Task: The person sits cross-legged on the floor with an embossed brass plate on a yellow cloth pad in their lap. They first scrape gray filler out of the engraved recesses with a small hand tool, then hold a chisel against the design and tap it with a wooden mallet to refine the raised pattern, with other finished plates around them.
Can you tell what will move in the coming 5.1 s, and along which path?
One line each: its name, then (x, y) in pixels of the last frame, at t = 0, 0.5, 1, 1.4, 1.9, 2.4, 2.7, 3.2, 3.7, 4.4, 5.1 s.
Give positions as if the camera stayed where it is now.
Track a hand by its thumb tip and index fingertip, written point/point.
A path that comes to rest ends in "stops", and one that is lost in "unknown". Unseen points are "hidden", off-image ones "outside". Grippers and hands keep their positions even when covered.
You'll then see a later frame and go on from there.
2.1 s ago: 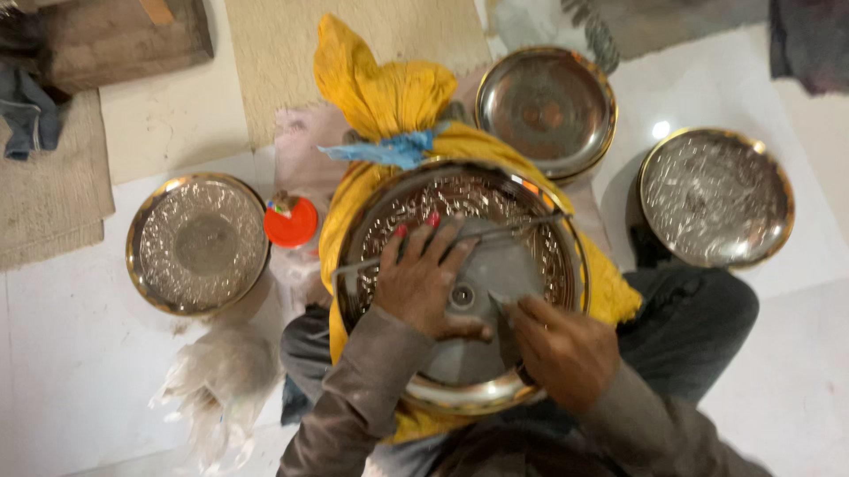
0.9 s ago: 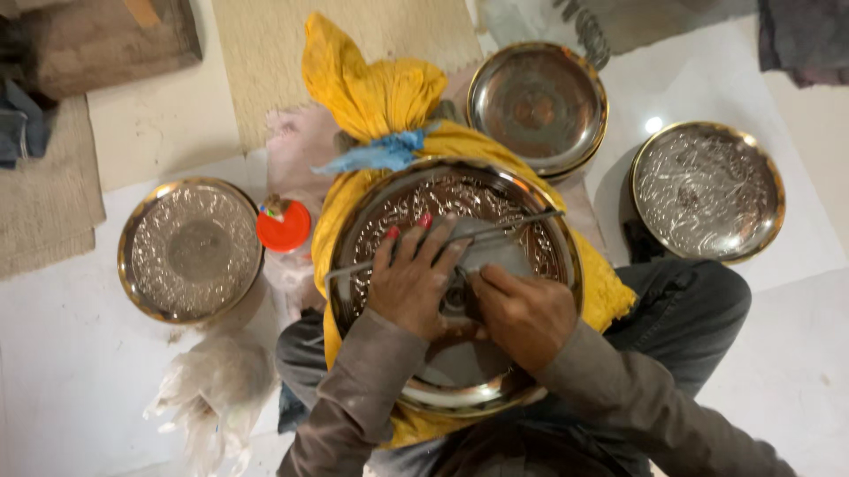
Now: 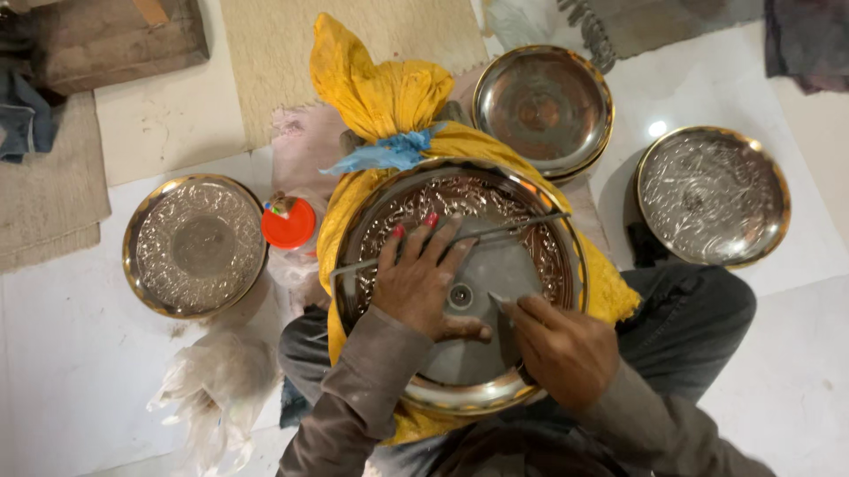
small metal chisel: (501, 303) (468, 276) (499, 302) (499, 301) (469, 276) (497, 298) (484, 285) (497, 297) (467, 272) (512, 322) (499, 329)
left hand: (487, 342)/(466, 239) (482, 335)/(467, 238) (485, 341)/(468, 239) (484, 344)/(467, 240) (478, 336)/(466, 238) (484, 340)/(465, 241) (484, 339)/(467, 239) (485, 340)/(470, 238) (479, 335)/(468, 235) (525, 329)/(515, 300) (460, 283)/(489, 307)
right hand: (508, 318)/(496, 294) (492, 318)/(485, 297) (507, 319)/(497, 297) (509, 317)/(496, 294) (500, 320)/(488, 296) (507, 316)/(497, 295) (499, 313)/(490, 290) (504, 311)/(493, 293) (483, 319)/(478, 286) (529, 332)/(513, 320) (517, 337)/(499, 325)

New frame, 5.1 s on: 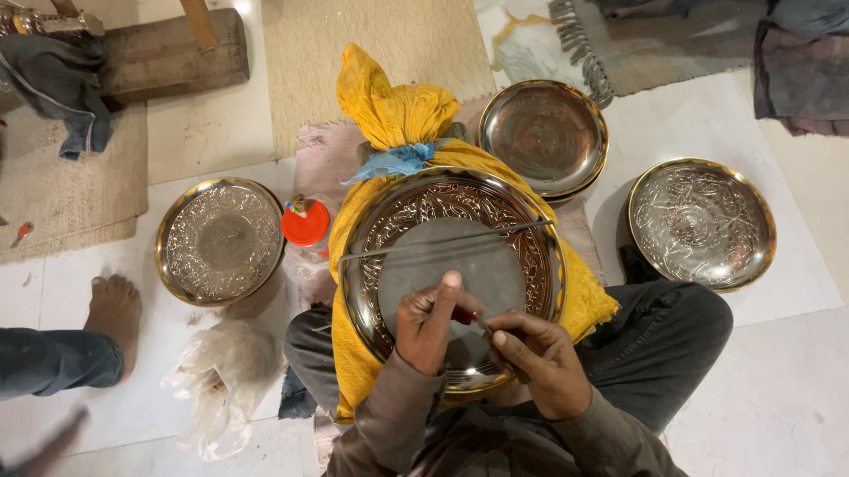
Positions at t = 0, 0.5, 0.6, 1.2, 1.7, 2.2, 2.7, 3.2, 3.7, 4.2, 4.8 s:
small metal chisel: (488, 329) (493, 312) (493, 311) (504, 318) (502, 321) (494, 288) (491, 288) (498, 304) (485, 277) (502, 306) (491, 288)
left hand: (453, 281)/(479, 306) (490, 321)/(492, 310) (491, 321)/(491, 311) (497, 315)/(490, 311) (493, 314)/(492, 306) (473, 329)/(453, 251) (478, 336)/(460, 249) stops
right hand: (504, 337)/(489, 325) (503, 335)/(494, 321) (503, 335)/(494, 321) (515, 323)/(495, 318) (518, 330)/(501, 319) (507, 295)/(498, 281) (500, 299)/(496, 285) (499, 302)/(496, 290) (497, 296)/(495, 287) (501, 307)/(498, 294) (497, 298)/(496, 288)

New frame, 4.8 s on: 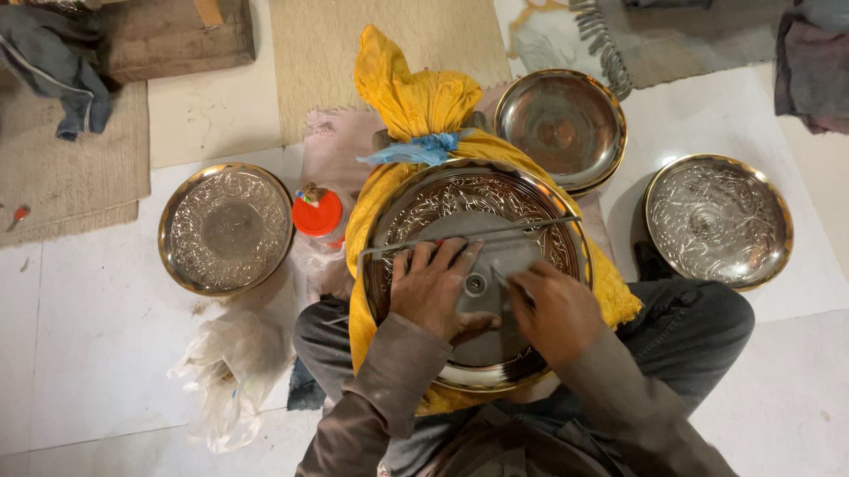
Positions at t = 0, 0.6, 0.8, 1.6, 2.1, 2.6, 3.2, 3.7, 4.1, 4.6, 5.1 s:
small metal chisel: (508, 284) (501, 277) (522, 304) (526, 290) (506, 274) (520, 305) (518, 297) (515, 295) (501, 278) (515, 294) (525, 303)

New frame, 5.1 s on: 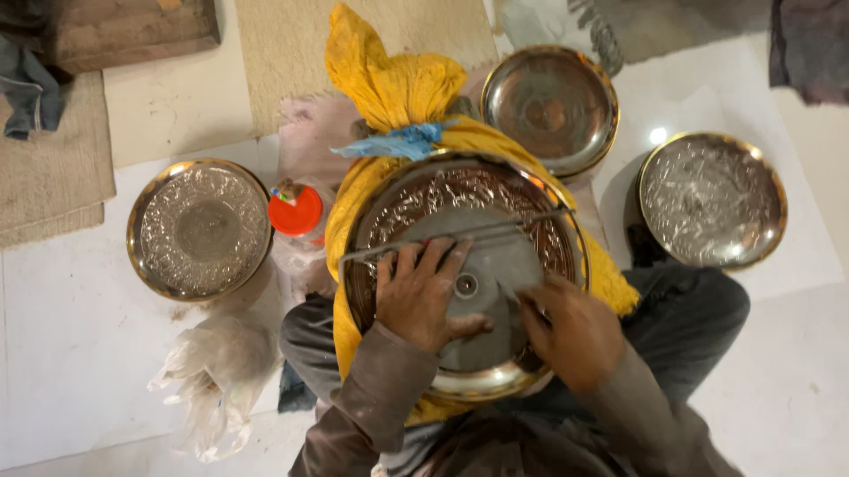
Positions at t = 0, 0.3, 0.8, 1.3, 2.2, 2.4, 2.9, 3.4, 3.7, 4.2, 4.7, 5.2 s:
small metal chisel: (519, 297) (518, 302) (488, 266) (508, 287) (513, 284) (515, 294) (506, 284) (491, 274) (487, 268) (511, 301) (495, 281) (494, 280)
right hand: (515, 299)/(514, 284) (516, 299)/(514, 288) (504, 287)/(503, 275) (513, 296)/(511, 282) (516, 289)/(516, 276) (516, 298)/(513, 284) (511, 292)/(510, 280) (503, 290)/(499, 275) (505, 291)/(504, 281) (511, 299)/(509, 285) (503, 295)/(502, 280) (503, 293)/(501, 282)

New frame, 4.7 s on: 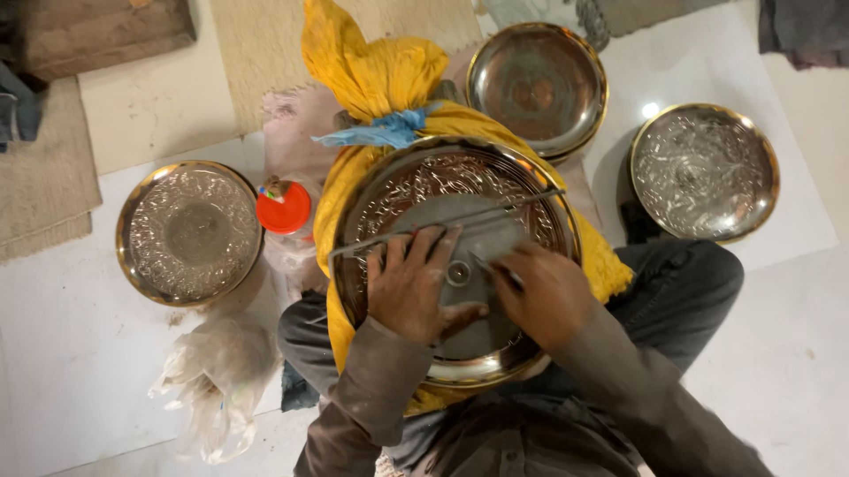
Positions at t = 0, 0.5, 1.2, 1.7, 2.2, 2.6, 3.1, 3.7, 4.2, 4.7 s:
small metal chisel: (490, 266) (488, 266) (483, 262) (509, 288) (477, 253) (474, 252) (507, 286) (481, 255) (511, 288) (477, 254)

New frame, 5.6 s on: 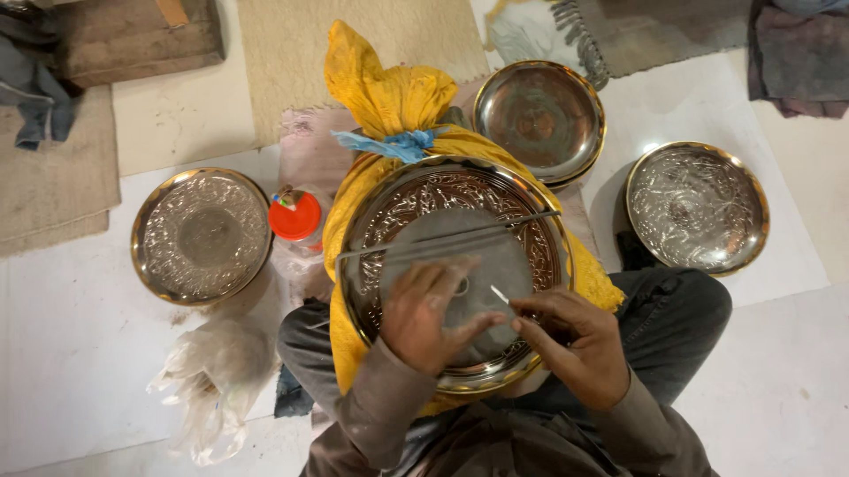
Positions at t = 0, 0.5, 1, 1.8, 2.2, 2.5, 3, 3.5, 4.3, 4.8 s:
small metal chisel: (505, 299) (507, 310) (504, 313) (501, 291) (495, 297) (490, 295) (484, 272) (510, 300) (504, 293) (472, 265)
left hand: (502, 319)/(473, 260) (497, 313)/(497, 299) (499, 308)/(496, 295) (466, 313)/(447, 245) (471, 320)/(452, 250) (473, 319)/(453, 250) (473, 319)/(455, 249) (477, 316)/(454, 247) (474, 321)/(454, 249) (468, 321)/(452, 251)
right hand: (521, 327)/(518, 304) (513, 324)/(501, 315) (511, 324)/(496, 312) (515, 304)/(508, 288) (505, 307)/(498, 294) (500, 314)/(497, 296) (492, 288)/(492, 277) (508, 302)/(506, 287) (501, 292)/(498, 278) (484, 286)/(483, 273)

